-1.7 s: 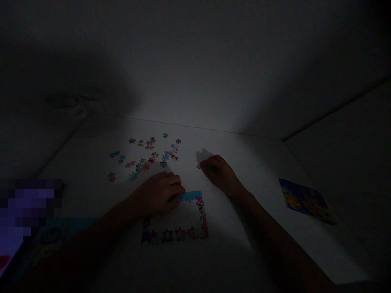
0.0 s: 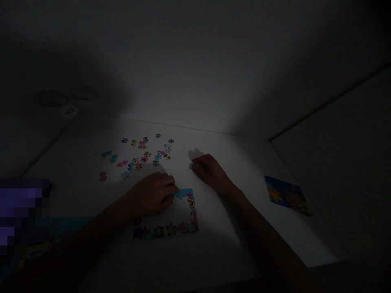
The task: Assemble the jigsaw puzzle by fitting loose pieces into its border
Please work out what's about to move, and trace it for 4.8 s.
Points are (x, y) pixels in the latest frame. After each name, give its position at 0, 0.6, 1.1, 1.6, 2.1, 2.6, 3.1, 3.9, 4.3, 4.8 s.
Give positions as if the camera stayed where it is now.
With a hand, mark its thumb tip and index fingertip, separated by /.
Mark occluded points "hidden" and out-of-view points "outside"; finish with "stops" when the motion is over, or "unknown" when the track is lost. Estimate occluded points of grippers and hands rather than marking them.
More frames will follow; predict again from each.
light blue and white puzzle piece: (191, 167) (192, 169) (191, 174) (187, 194) (185, 191) (188, 194) hidden hidden hidden hidden
left hand: (172, 195)/(178, 194) (174, 197)/(181, 194) (177, 199)/(183, 198) (177, 199)/(182, 198) (182, 203)/(186, 202) (183, 208)/(187, 206) (183, 208)/(192, 205) (183, 209)/(189, 204) (185, 210)/(192, 205) (184, 215)/(190, 207)
right hand: (194, 169)/(192, 163) (193, 171)/(191, 165) (194, 179)/(194, 174) (191, 196)/(189, 195) (191, 196)/(188, 195) (192, 194)/(188, 195) stops

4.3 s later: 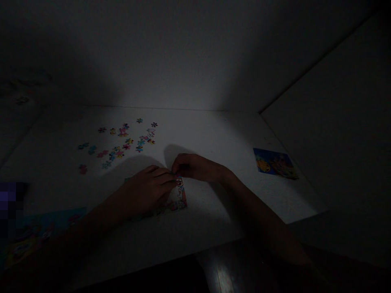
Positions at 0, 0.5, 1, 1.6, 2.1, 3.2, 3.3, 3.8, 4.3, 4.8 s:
left hand: (171, 191)/(179, 185) (171, 195)/(177, 187) (173, 193)/(174, 186) (171, 189)/(170, 188) (173, 190)/(170, 188) (174, 191)/(172, 188) (173, 190)/(173, 187) (170, 190)/(177, 185) (170, 190)/(176, 185) (172, 191)/(171, 187)
right hand: (177, 174)/(174, 176) (177, 174)/(174, 176) (174, 165)/(175, 164) (172, 161)/(176, 161) (172, 160)/(175, 163) (170, 154)/(170, 157) (167, 150)/(166, 152) (151, 137)/(146, 131) (155, 135)/(148, 134) (157, 137)/(149, 132)

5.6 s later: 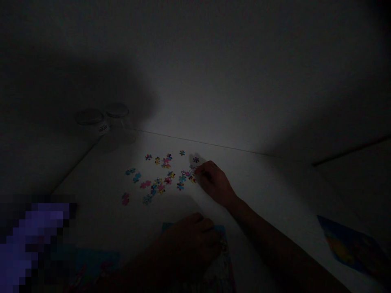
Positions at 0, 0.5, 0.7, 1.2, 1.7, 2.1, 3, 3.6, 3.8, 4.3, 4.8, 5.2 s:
left hand: (217, 256)/(214, 254) (215, 261)/(214, 254) (215, 261)/(214, 253) (217, 260)/(215, 254) (218, 256)/(214, 251) (218, 256)/(214, 250) (217, 258)/(215, 252) (216, 259)/(215, 252) (217, 259)/(217, 251) (214, 258)/(218, 252) (213, 253)/(221, 248) (193, 212)/(194, 211)
right hand: (203, 176)/(196, 175) (199, 178)/(193, 179) (197, 177)/(191, 170) (192, 182)/(187, 181) (194, 183)/(188, 182) (194, 183)/(188, 183) (202, 172)/(195, 163) (199, 178)/(193, 178) (197, 181)/(192, 184) (201, 176)/(195, 179) (200, 177)/(194, 179) (196, 182)/(191, 185)

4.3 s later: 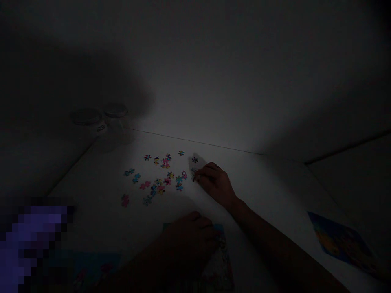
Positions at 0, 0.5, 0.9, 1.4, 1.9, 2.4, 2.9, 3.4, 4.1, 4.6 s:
orange and pink puzzle piece: (165, 166) (165, 166) (165, 166) (165, 166) (165, 166) (165, 166) (165, 166) (164, 165) (170, 165) (174, 165)
left hand: (212, 253)/(215, 247) (211, 248)/(218, 243) (191, 210)/(193, 209) (186, 201)/(184, 186) (187, 200)/(189, 188) (188, 202)/(191, 191) (192, 206)/(196, 196) (186, 204)/(190, 197) (179, 198)/(184, 193) (179, 194)/(185, 188)
right hand: (198, 175)/(193, 177) (198, 175)/(192, 177) (194, 181)/(189, 184) (194, 181)/(189, 183) (194, 180)/(189, 183) (194, 179)/(189, 181) (197, 174)/(191, 171) (172, 170)/(162, 166) (175, 164)/(167, 156) (185, 160)/(177, 156)

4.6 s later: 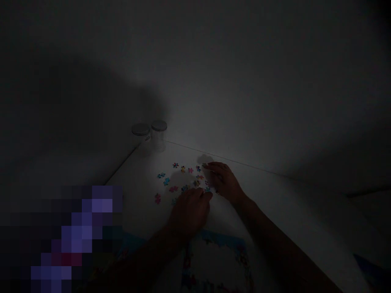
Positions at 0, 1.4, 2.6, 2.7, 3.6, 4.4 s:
left hand: (206, 204)/(210, 199) (168, 217)/(173, 205) (181, 207)/(183, 197) (181, 206)/(184, 197) (153, 185)/(158, 174) (151, 185)/(157, 177)
right hand: (212, 174)/(204, 169) (238, 230)/(230, 229) (239, 226)/(231, 226) stops

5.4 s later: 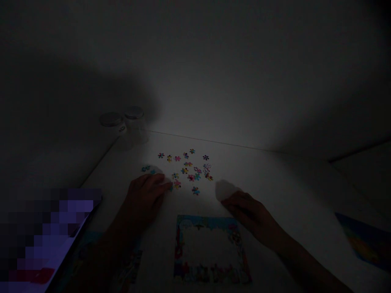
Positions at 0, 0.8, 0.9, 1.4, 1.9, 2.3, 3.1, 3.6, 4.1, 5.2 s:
left hand: (159, 193)/(170, 184) (168, 191)/(171, 179) (165, 189)/(167, 177) (166, 162)/(169, 159) (175, 166)/(179, 160) (179, 176)/(189, 173) (187, 180)/(194, 175) (178, 174)/(182, 168) (166, 162)/(173, 155) (155, 147)/(159, 157)

